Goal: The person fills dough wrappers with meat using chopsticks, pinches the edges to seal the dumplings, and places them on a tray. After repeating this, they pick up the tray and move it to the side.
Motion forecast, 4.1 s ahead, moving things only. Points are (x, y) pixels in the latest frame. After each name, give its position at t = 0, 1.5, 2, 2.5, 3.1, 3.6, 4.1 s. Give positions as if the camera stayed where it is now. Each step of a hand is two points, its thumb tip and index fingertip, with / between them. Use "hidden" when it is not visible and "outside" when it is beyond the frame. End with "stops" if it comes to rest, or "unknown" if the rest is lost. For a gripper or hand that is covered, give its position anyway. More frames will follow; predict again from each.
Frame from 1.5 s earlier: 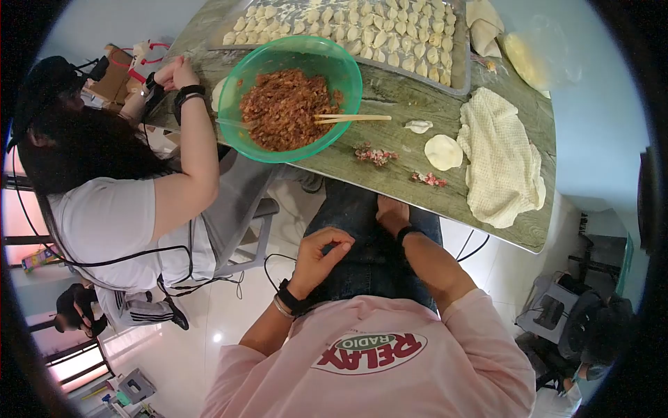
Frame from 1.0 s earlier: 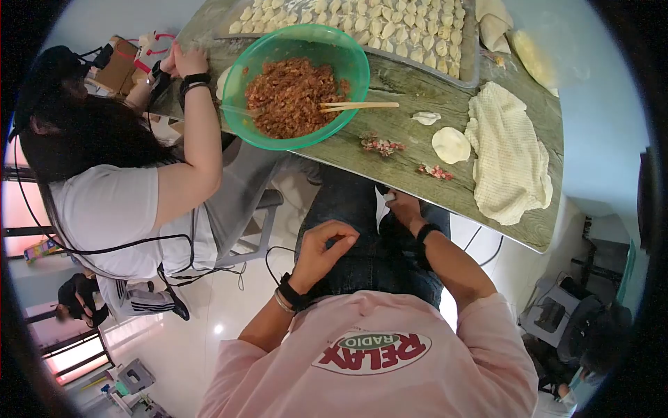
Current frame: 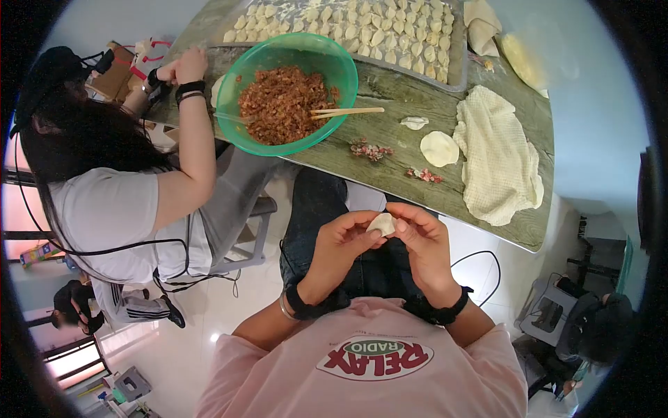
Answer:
pale pinched dumpling: (382, 224) (400, 219) (407, 200) (414, 207) (442, 203) (616, 93) outside
left hand: (378, 234)/(381, 214) (393, 199)/(414, 199) (390, 177)/(419, 179) (408, 179)/(433, 190) (441, 207)/(449, 151) (345, 235)/(358, 201) (338, 192)/(345, 174)
right hand: (396, 225)/(392, 209) (410, 212)/(407, 205) (421, 175)/(391, 176) (420, 177)/(399, 180) (451, 203)/(423, 191) unknown

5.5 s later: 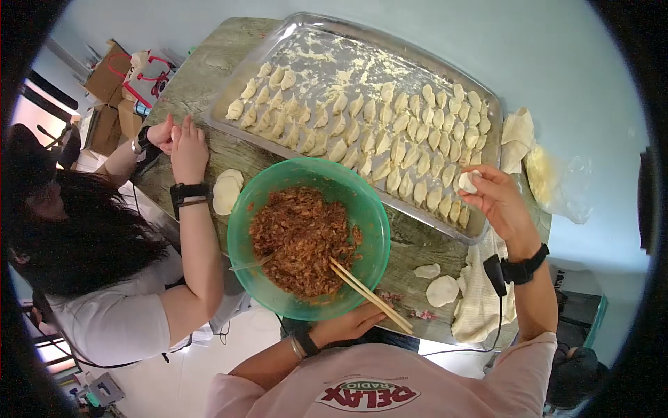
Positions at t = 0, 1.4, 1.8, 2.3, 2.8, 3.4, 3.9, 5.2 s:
pale pinched dumpling: (469, 182) (442, 323) (432, 341) (401, 336) (449, 369) (447, 356) (409, 359) (408, 293)
left hand: (381, 320)/(390, 308) (444, 332)/(449, 305) (432, 348)/(439, 328) (402, 345)/(410, 326) (443, 381)/(455, 355) (443, 364)/(450, 341) (403, 363)/(416, 348) (404, 297)/(410, 287)
right hand: (475, 175)/(463, 172) (452, 327)/(451, 316) (467, 317)/(471, 302) (486, 258)/(497, 234) (488, 323)/(495, 306) (493, 330)/(491, 321) (510, 334)/(525, 329) (503, 326)/(514, 319)

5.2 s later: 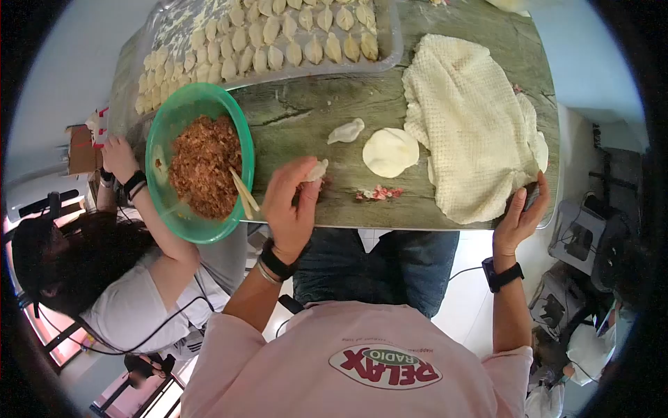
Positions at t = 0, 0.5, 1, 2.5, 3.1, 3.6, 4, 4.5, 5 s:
pale pinched dumpling: (316, 170) (310, 167) (297, 170) (362, 204) hidden hidden hidden hidden outside
left hand: (316, 178)/(312, 162) (308, 178)/(303, 161) (291, 170)/(280, 151) (358, 215)/(360, 183) unknown
right hand: (524, 187)/(540, 174) (523, 189)/(540, 175) (504, 168)/(520, 137) (481, 158)/(501, 124) (481, 170)/(501, 123) (482, 161)/(501, 126) stops

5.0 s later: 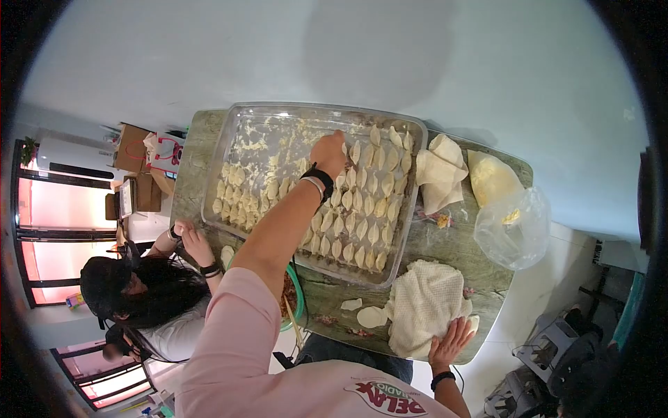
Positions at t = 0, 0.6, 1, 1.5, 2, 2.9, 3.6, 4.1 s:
pale pinched dumpling: (343, 148) (330, 147) stops
flat crescent dumpling: (352, 304) (352, 304) (352, 304) (363, 312) (377, 322) (367, 128) (381, 128) (383, 131)
left hand: (335, 150)/(339, 142) (321, 149)/(323, 139) (348, 145)/(345, 133) (354, 318)/(358, 302) (378, 329)/(381, 317) (364, 130)/(361, 125) (377, 133)/(371, 126) (378, 137)/(377, 130)

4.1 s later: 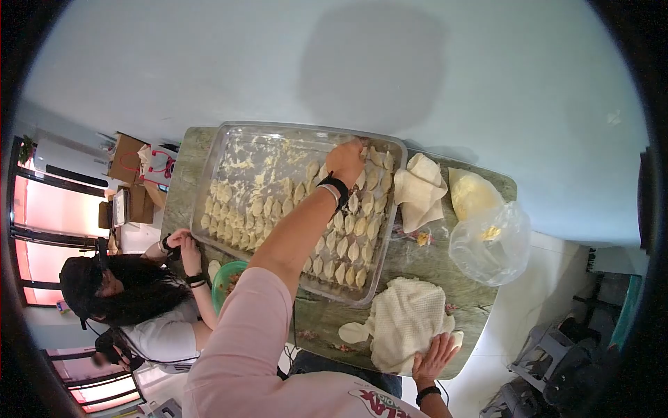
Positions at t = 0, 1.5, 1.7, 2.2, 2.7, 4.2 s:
flat crescent dumpling: (364, 152) (350, 152) stops
pale pinched dumpling: hidden hidden hidden hidden (322, 143) (337, 152)
left hand: (359, 157)/(358, 150) (306, 165)/(301, 161) (289, 183)/(283, 180) (299, 189)/(293, 186) (325, 147)/(320, 146) (312, 169)/(304, 164)

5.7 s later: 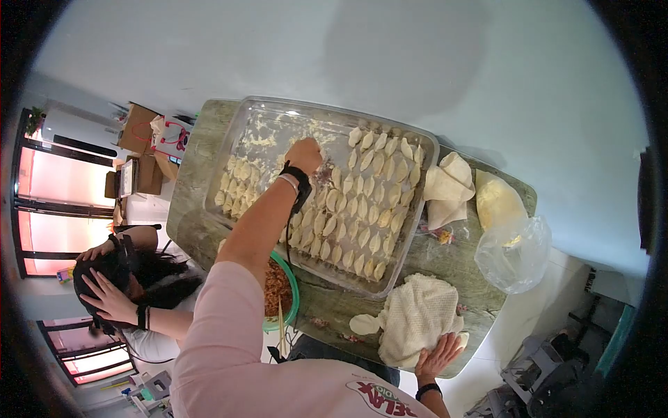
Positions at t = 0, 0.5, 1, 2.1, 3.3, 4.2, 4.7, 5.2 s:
left hand: (316, 158)/(316, 153) (339, 135)/(336, 129) (314, 167)/(304, 163) (340, 157)/(336, 153) (309, 168)/(304, 171) (322, 150)/(323, 144) (377, 150)/(376, 140) (358, 321)/(363, 313)

